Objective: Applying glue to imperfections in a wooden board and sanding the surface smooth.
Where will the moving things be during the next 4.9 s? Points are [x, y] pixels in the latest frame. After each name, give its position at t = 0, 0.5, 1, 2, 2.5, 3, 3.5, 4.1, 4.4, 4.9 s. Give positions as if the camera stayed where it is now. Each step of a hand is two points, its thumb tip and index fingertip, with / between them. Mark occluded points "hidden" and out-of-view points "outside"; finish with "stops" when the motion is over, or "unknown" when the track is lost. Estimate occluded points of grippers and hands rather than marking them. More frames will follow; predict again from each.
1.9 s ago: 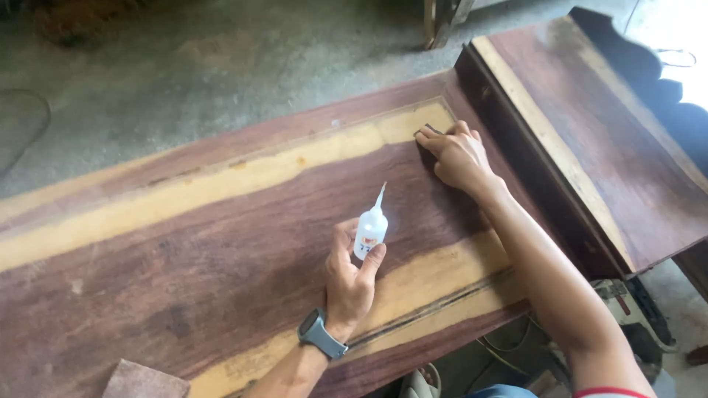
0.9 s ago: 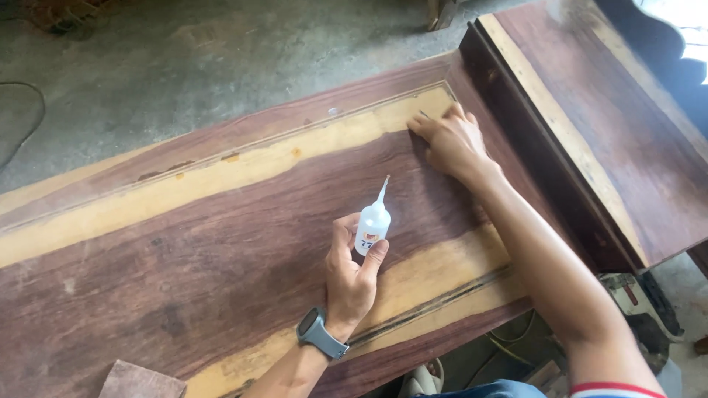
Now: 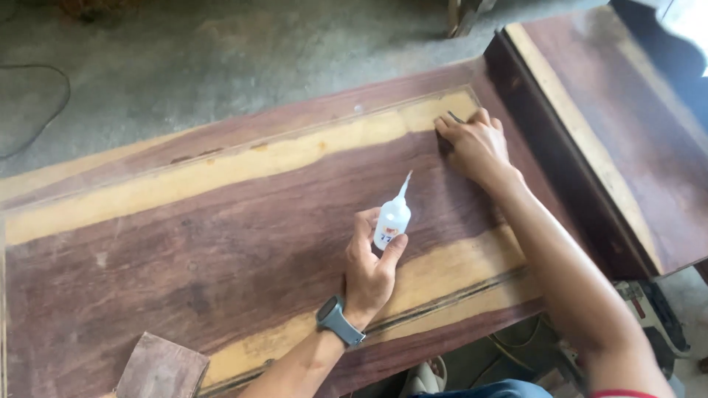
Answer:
folded dark sandpaper strip: [452, 118] hidden hidden [449, 107] [448, 109] [440, 105] [433, 101] [443, 115] [448, 99] [452, 107]
right hand: [457, 151]/[440, 129] [463, 110]/[456, 108] [463, 99]/[451, 87] [460, 133]/[434, 116] [460, 138]/[430, 114] [455, 120]/[431, 119] [448, 106]/[445, 88] [452, 130]/[438, 112] [463, 127]/[435, 106] [459, 139]/[434, 116]

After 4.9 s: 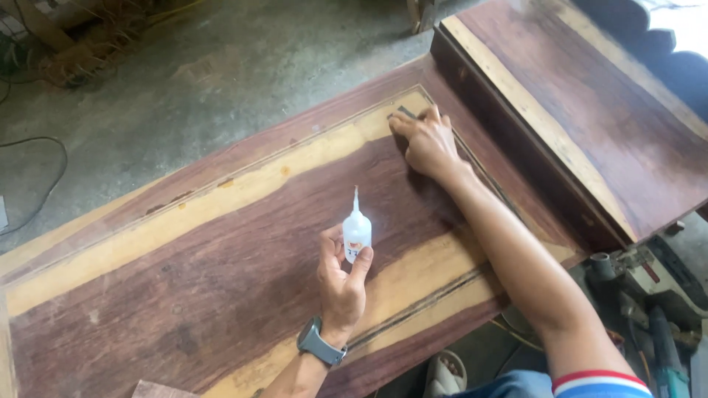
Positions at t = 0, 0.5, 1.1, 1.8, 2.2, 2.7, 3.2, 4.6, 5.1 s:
small white glue bottle: [356, 233] [359, 234] [354, 235] [349, 230] [339, 209] [400, 236] stops
folded dark sandpaper strip: [405, 114] [404, 111] [396, 99] [439, 149] [476, 190] [507, 190] stops
left hand: [368, 248]/[353, 231] [369, 249]/[354, 233] [368, 248]/[353, 229] [361, 244]/[346, 224] [346, 222]/[330, 205] [399, 257]/[399, 227] [391, 144]/[393, 122] [409, 131]/[383, 96] [406, 123]/[394, 95]
right hand: [418, 143]/[391, 125] [410, 137]/[397, 133] [403, 124]/[388, 113] [431, 163]/[401, 151] [481, 214]/[477, 183] [521, 190]/[511, 172] stops

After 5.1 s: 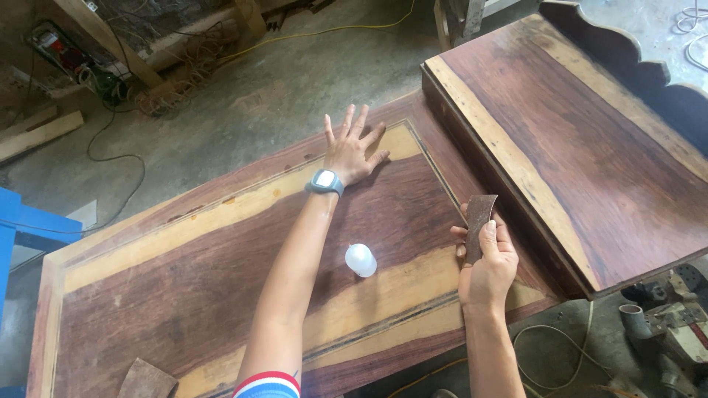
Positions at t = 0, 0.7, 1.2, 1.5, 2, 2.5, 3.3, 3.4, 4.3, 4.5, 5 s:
left hand: [390, 152]/[383, 125] [382, 154]/[372, 128] [385, 156]/[378, 125] [393, 150]/[388, 125] [390, 148]/[382, 112] [392, 149]/[388, 122] [396, 142]/[386, 108] [399, 144]/[393, 119] [334, 141]/[340, 114] [363, 142]/[379, 119] [371, 140]/[397, 122]

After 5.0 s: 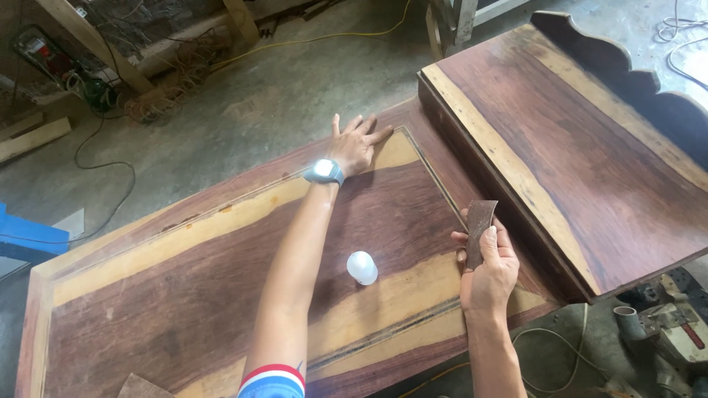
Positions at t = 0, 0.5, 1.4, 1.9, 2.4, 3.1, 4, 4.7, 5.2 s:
left hand: [368, 146]/[394, 128] [392, 152]/[395, 130] [391, 155]/[387, 133] [392, 154]/[386, 129] [385, 161]/[375, 134] [380, 156]/[372, 129] [380, 156]/[372, 134] [391, 161]/[380, 128] [397, 159]/[397, 140]

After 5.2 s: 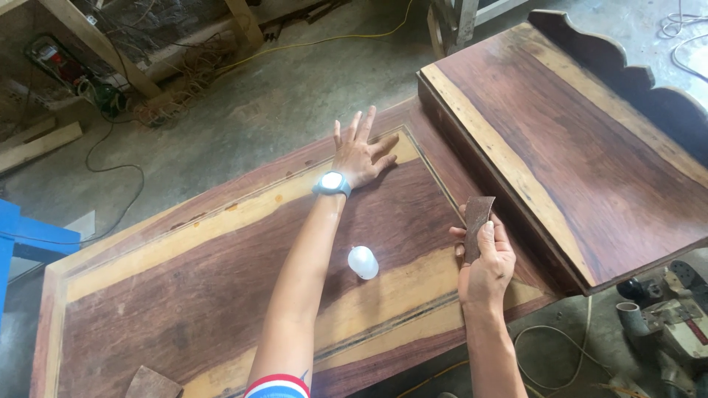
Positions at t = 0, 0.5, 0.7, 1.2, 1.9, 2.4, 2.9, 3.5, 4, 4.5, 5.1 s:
small white glue bottle: [362, 262] [362, 262] [362, 262] [362, 262] [342, 251] [405, 210] [428, 150] [413, 151] stops
folded dark sandpaper strip: [477, 223] [476, 223] [476, 223] [477, 223] [380, 251] [368, 268] [404, 265] [396, 260] stops
left hand: [397, 157]/[397, 139] [397, 154]/[388, 127] [396, 155]/[389, 125] [336, 186]/[341, 175] [366, 267]/[345, 255] [364, 279]/[358, 240] [390, 297]/[394, 269] [380, 275]/[381, 244] stops
right hand: [487, 224]/[482, 205] [487, 223]/[482, 204] [488, 224]/[482, 204] [487, 224]/[481, 205] [384, 273]/[380, 246] [396, 236]/[415, 209] [433, 147]/[436, 151] [409, 149]/[417, 153] stops

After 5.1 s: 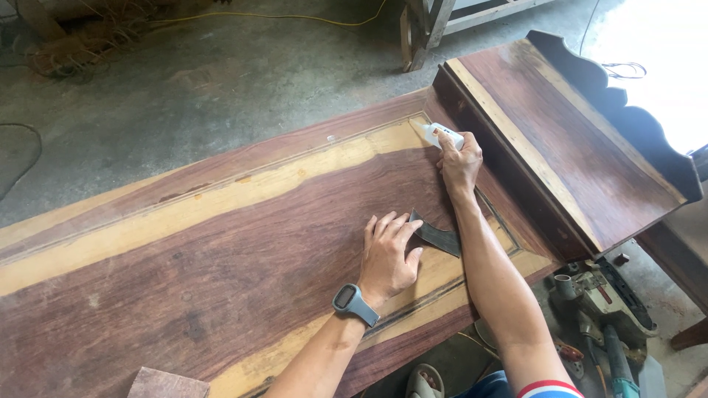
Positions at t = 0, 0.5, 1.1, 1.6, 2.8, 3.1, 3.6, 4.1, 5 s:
left hand: [420, 252]/[420, 224] [419, 252]/[421, 225] [420, 252]/[422, 224] [419, 252]/[421, 225] [419, 252]/[421, 224] [420, 253]/[421, 224] [420, 252]/[421, 223] [420, 253]/[421, 223] [413, 237]/[415, 225]

